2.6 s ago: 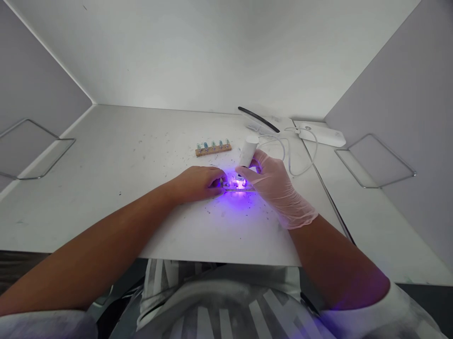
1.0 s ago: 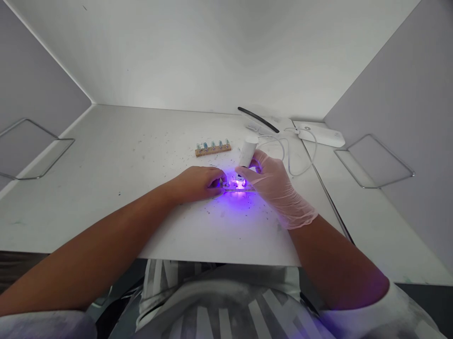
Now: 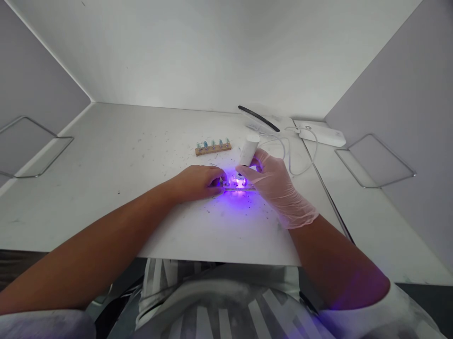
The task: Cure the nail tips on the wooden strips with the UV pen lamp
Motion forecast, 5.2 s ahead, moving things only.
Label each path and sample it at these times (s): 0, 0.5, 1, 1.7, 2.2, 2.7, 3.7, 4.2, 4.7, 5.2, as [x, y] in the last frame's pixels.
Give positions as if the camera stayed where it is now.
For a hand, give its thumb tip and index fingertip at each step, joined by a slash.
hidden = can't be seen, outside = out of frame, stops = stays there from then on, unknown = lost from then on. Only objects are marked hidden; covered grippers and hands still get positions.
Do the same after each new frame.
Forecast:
left hand: [224, 190]/[221, 185] [223, 190]/[221, 185] [223, 190]/[220, 185] [222, 188]/[221, 185] [223, 188]/[221, 185] [225, 188]/[225, 186] [233, 190]/[227, 187] stops

